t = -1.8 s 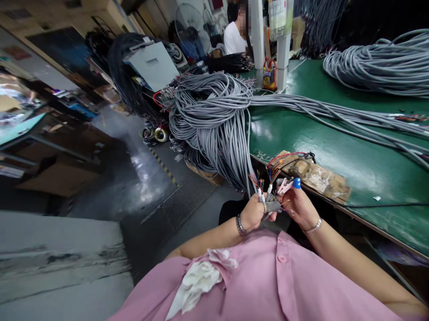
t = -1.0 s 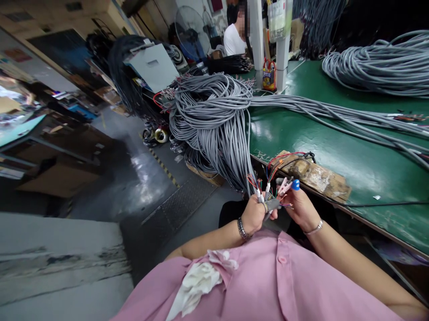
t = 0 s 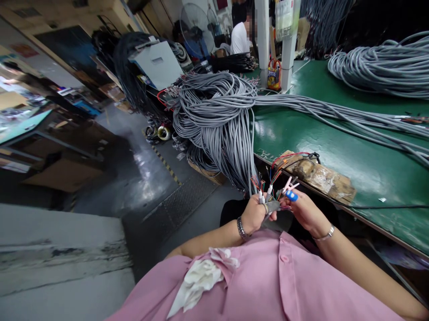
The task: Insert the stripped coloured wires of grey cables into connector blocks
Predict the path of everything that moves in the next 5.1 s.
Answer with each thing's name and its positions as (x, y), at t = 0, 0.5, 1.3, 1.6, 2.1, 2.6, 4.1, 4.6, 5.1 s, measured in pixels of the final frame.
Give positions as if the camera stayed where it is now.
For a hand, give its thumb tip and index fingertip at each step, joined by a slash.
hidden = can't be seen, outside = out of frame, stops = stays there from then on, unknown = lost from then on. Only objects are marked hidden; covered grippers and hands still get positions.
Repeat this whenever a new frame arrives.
bunch of stripped grey cables: (265, 195) (266, 198) (266, 193) (266, 194) (273, 205) (271, 203) (266, 194) stops
left hand: (280, 201)/(274, 212) (280, 203)/(275, 212) (282, 197)/(277, 207) (281, 198)/(277, 209) (285, 217)/(279, 224) (283, 215)/(279, 223) (284, 202)/(280, 215) (281, 198)/(279, 208) (281, 200)/(279, 211)
right hand: (286, 194)/(283, 198) (282, 198)/(283, 201) (299, 179)/(287, 183) (304, 181)/(287, 189) (282, 204)/(279, 205) (280, 206)/(282, 207) (304, 179)/(287, 185) (302, 182)/(287, 189) (305, 182)/(284, 190)

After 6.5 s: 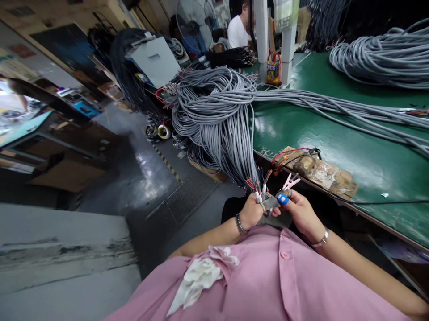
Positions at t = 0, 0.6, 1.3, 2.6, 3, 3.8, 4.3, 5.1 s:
bunch of stripped grey cables: (261, 195) (263, 195) (262, 197) (264, 194) (269, 191) (275, 202) (265, 195) (258, 193)
left hand: (277, 200)/(279, 211) (279, 203)/(278, 214) (278, 203)/(279, 214) (282, 199)/(283, 209) (286, 194)/(285, 207) (288, 212)/(282, 219) (280, 200)/(280, 209) (273, 196)/(276, 208)
right hand: (281, 197)/(282, 202) (280, 195)/(280, 200) (281, 198)/(280, 202) (303, 177)/(289, 185) (301, 178)/(284, 186) (283, 201)/(281, 204) (286, 201)/(285, 200) (285, 200)/(287, 203)

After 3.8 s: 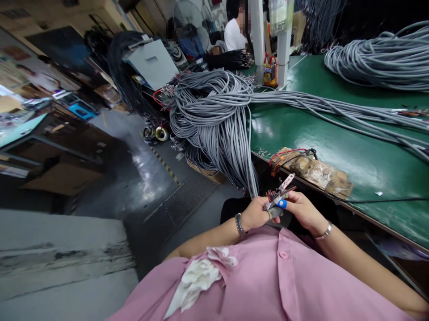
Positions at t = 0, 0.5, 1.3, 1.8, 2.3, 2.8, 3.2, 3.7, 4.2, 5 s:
bunch of stripped grey cables: (271, 202) (262, 195) (255, 194) (254, 192) (257, 193) (259, 195) (254, 191) (264, 190) (260, 196) (260, 193)
left hand: (285, 212)/(280, 219) (277, 200)/(277, 210) (270, 196)/(273, 208) (269, 195)/(273, 208) (273, 198)/(275, 208) (275, 199)/(274, 212) (271, 196)/(273, 205) (281, 195)/(282, 204) (278, 200)/(279, 210) (276, 196)/(278, 205)
right hand: (280, 201)/(277, 204) (283, 201)/(281, 201) (282, 200)/(284, 204) (280, 202)/(281, 202) (278, 199)/(282, 203) (276, 196)/(279, 201) (297, 181)/(285, 189) (296, 176)/(282, 181) (304, 176)/(285, 182) (299, 178)/(285, 183)

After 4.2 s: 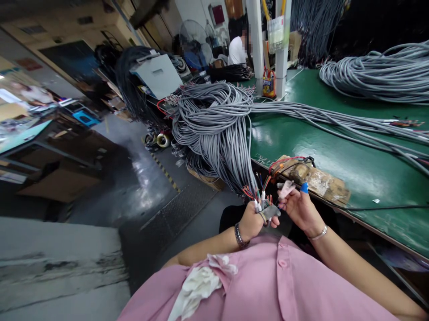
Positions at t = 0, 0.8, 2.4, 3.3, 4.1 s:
bunch of stripped grey cables: (260, 202) (260, 200) hidden (263, 219) (241, 231)
right hand: (302, 183)/(284, 189) (298, 185)/(285, 190) (304, 199)/(295, 200) (276, 232)/(272, 221) (279, 223)/(274, 219)

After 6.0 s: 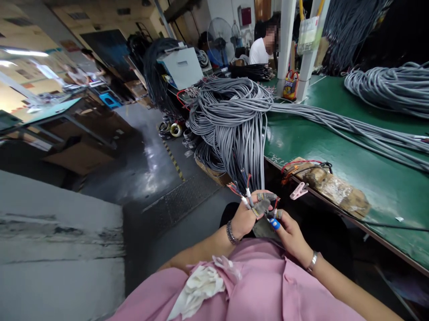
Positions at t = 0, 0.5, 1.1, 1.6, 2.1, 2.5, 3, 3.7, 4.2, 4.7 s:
bunch of stripped grey cables: (247, 199) (267, 204) (276, 207) (267, 201) (266, 201) (267, 201) (265, 199) (263, 198) (263, 195) (267, 199)
left hand: (269, 203)/(272, 196) (283, 210)/(275, 214) (289, 221)/(281, 223) (284, 208)/(278, 217) (284, 208)/(280, 217) (284, 209)/(279, 217) (283, 206)/(280, 214) (280, 202)/(277, 211) (281, 199)/(276, 206) (283, 206)/(277, 213)
right hand: (275, 221)/(271, 221) (279, 222)/(276, 223) (288, 212)/(289, 212) (287, 206)/(286, 205) (285, 204)/(286, 206) (283, 203)/(283, 205) (285, 203)/(284, 205) (287, 203)/(288, 207) (292, 208)/(289, 214) (288, 205)/(288, 207)

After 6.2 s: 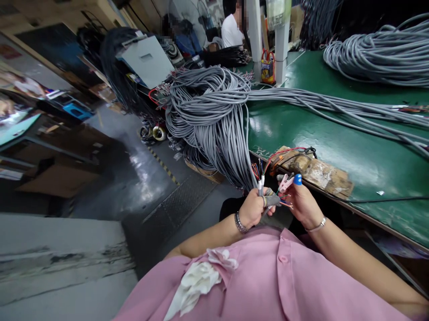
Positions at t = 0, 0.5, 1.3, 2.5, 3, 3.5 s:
bunch of stripped grey cables: (261, 186) (262, 190) (259, 190) (261, 192) (254, 197) (258, 193)

